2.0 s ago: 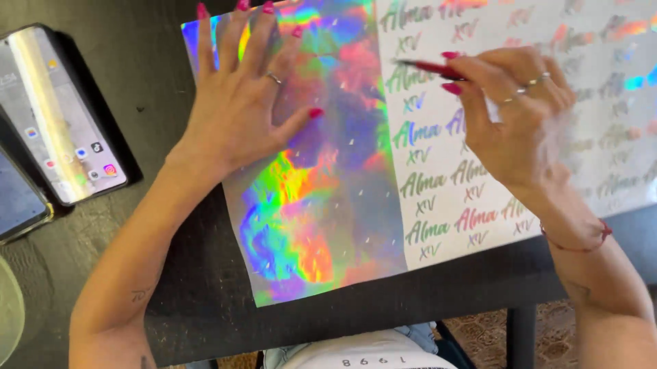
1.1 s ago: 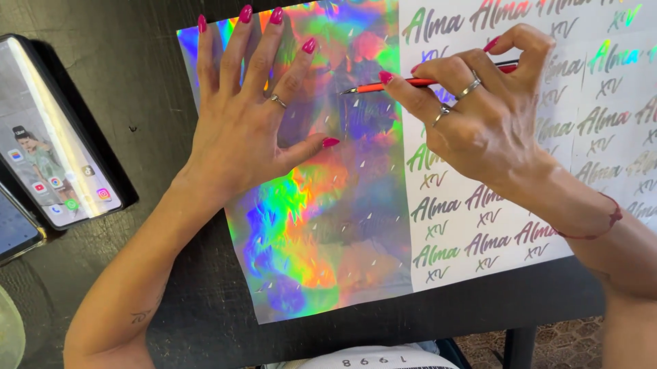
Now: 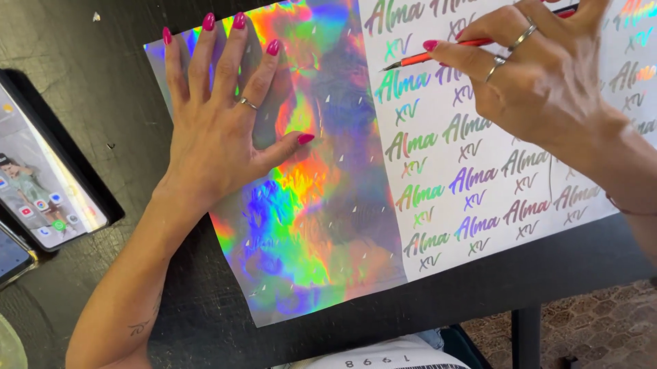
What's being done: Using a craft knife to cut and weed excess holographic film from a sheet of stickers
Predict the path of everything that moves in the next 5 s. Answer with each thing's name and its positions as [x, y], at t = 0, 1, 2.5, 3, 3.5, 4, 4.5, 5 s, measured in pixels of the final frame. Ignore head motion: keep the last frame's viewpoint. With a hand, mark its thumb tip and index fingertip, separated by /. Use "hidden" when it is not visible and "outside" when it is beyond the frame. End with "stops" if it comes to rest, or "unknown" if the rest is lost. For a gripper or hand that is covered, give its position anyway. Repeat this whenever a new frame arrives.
red craft knife: [477, 42] [400, 129] [471, 153] [402, 192] [419, 186] [467, 174] [481, 179] [416, 212]
left hand: [315, 136]/[279, 50] [306, 117]/[274, 38] unknown
right hand: [451, 25]/[433, 47] [383, 116]/[362, 137] [429, 133]/[426, 152] [388, 175]/[366, 193] [398, 171]/[386, 187] [446, 159]/[427, 173] [478, 163]/[439, 179] [407, 195]/[378, 210]

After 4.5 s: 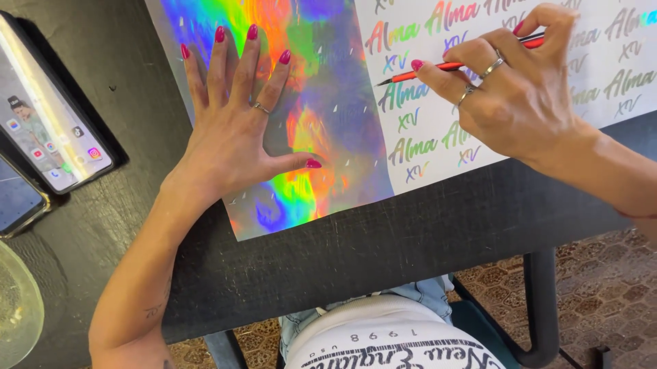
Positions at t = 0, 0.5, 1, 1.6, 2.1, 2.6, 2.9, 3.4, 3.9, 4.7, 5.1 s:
red craft knife: [462, 63] [395, 97] [380, 113] [385, 120] [419, 112] [462, 105] [534, 52] outside outside outside outside
sticker sheet with holographic film: [426, 67] [426, 67] [426, 67] [426, 67] [426, 67] [426, 67] [431, 16] [432, 19] [417, 23] outside outside
left hand: [320, 165]/[290, 55] [303, 167]/[278, 61] [307, 171]/[278, 66] [307, 170]/[281, 69] [307, 173]/[286, 69] [305, 171]/[284, 68] [326, 188]/[291, 77] [309, 96]/[286, 3] [292, 39]/outside outside outside
right hand: [458, 46]/[420, 70] [385, 79]/[358, 100] [382, 104]/[344, 117] [375, 110]/[353, 124] [411, 101]/[382, 116] [458, 94]/[422, 106] [546, 70]/[559, 51] outside outside outside outside

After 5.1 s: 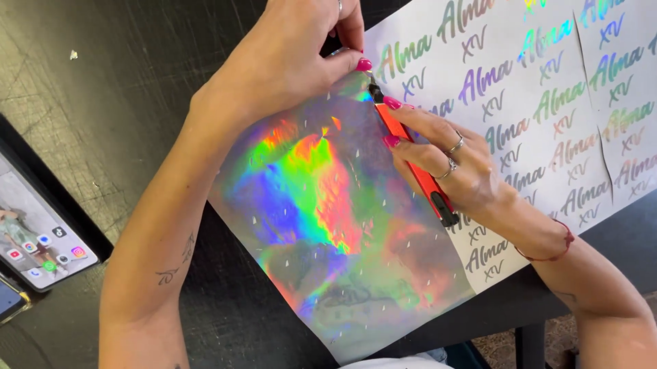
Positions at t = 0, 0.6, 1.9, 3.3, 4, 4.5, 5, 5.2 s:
red craft knife: [413, 154] [409, 154] [409, 154] [402, 158] [475, 179] [450, 19] stops
left hand: [356, 60]/[350, 57] [355, 65]/[350, 62] [368, 59]/[358, 57] [364, 74]/[359, 72] [348, 71]/[353, 68] [348, 87]/[348, 91] [351, 87]/[351, 84] [351, 88]/[350, 86]
right hand: [394, 139]/[404, 149] [391, 146]/[402, 150] [390, 140]/[401, 150] [380, 150]/[389, 151] [465, 122]/[439, 78] [427, 16]/[446, 4] [419, 22]/[452, 12] [418, 21]/[448, 15]

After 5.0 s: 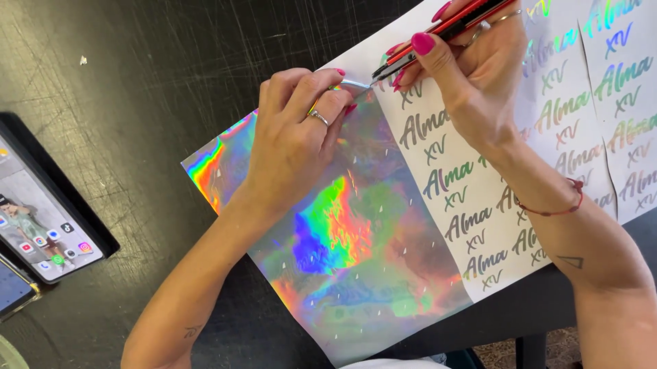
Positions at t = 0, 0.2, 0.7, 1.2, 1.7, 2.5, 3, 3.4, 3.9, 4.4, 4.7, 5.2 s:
red craft knife: [443, 35] [444, 33] [444, 31] [447, 26] [445, 27] [450, 32] [440, 37] [441, 39] [443, 27] [438, 196] [408, 235] [377, 178]
left hand: [347, 96]/[347, 93] [347, 96]/[346, 95] [333, 98]/[342, 101] [333, 98]/[342, 100] [335, 96]/[342, 96] [330, 114]/[350, 101] [330, 110]/[346, 98] [332, 122]/[339, 121] [325, 127]/[336, 122] [315, 81]/[347, 41] [331, 74]/[351, 59] [328, 69]/[348, 62]
right hand: [414, 33]/[447, 24] [413, 32]/[444, 26] [412, 29]/[443, 27] [412, 29]/[443, 24] [408, 31]/[441, 26] [421, 29]/[452, 25] [410, 35]/[443, 27] [410, 36]/[442, 31] [420, 21]/[445, 22] [411, 147]/[419, 177] [374, 179]/[361, 175] [363, 142]/[348, 105]

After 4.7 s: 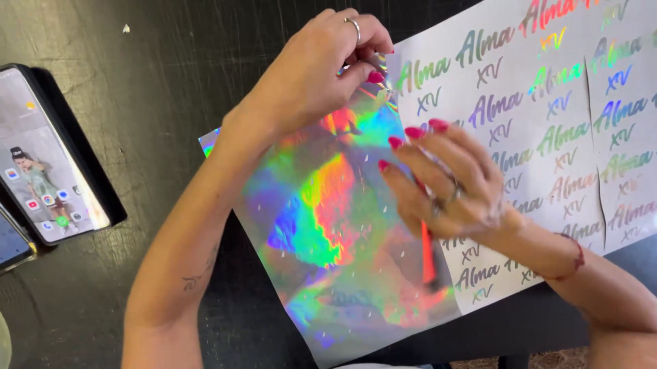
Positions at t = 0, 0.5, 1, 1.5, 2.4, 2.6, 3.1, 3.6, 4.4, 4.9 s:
red craft knife: [424, 220] [393, 172] [393, 170] [394, 174] [391, 176] [392, 180] [388, 173] [387, 175] [386, 173] [481, 197]
left hand: [364, 67]/[385, 56] [362, 63]/[382, 58] [369, 64]/[380, 65] [357, 62]/[382, 63] [358, 61]/[386, 60] [364, 61]/[384, 59] [353, 61]/[384, 65] [369, 65]/[386, 76] [359, 95]/[382, 91] [370, 157]/[384, 113]
right hand: [397, 165]/[385, 161] [383, 137]/[374, 100] [396, 136]/[375, 98] [380, 138]/[366, 104] [384, 141]/[362, 109] [382, 142]/[362, 111] [380, 140]/[366, 100] [397, 154]/[364, 109] [392, 153]/[361, 110] [481, 137]/[463, 99]

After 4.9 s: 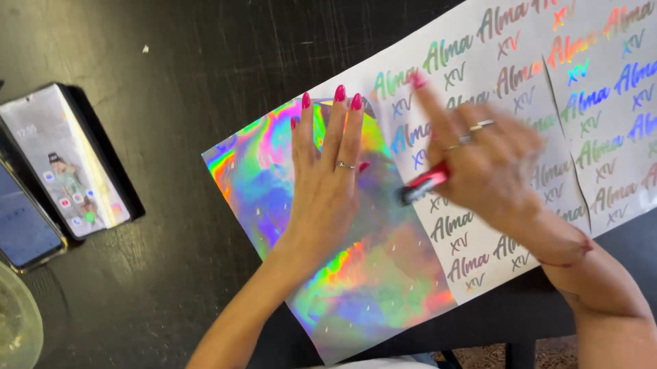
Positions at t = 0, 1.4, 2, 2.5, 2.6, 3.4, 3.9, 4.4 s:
red craft knife: [447, 172] [295, 28] [272, 34] [275, 30] [274, 29] [311, 41] stops
left hand: [353, 149]/[357, 106] [351, 156]/[349, 104] [351, 161]/[348, 100] [353, 157]/[348, 108] [353, 156]/[349, 110] [353, 155]/[352, 104] [351, 154]/[350, 107] [309, 136]/[300, 97]
right hand: [442, 120]/[419, 87] [294, 27]/[294, 35] [262, 51]/[269, 45] [267, 48]/[268, 41] [268, 46]/[268, 37] [323, 56]/[324, 74] [316, 83]/[321, 84] [320, 88]/[325, 92]

